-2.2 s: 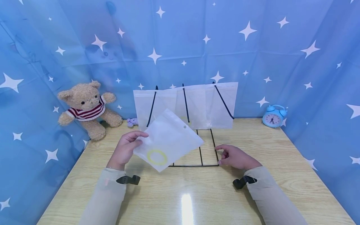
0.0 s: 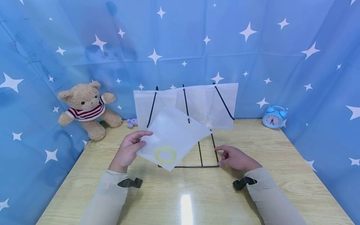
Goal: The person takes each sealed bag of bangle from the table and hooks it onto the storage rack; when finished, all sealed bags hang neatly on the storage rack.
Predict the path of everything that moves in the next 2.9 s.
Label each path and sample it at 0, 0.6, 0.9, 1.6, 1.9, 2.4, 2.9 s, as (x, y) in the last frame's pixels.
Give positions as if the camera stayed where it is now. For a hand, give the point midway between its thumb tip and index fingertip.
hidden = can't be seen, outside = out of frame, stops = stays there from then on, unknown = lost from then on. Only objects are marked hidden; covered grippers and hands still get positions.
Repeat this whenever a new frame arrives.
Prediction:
white sealed bag with yellow bangle: (172, 137) (174, 134) (174, 132) (176, 128) (177, 126) (177, 123) (178, 120)
left hand: (153, 138) (155, 136) (157, 136) (158, 135) (159, 135) (161, 133) (163, 130)

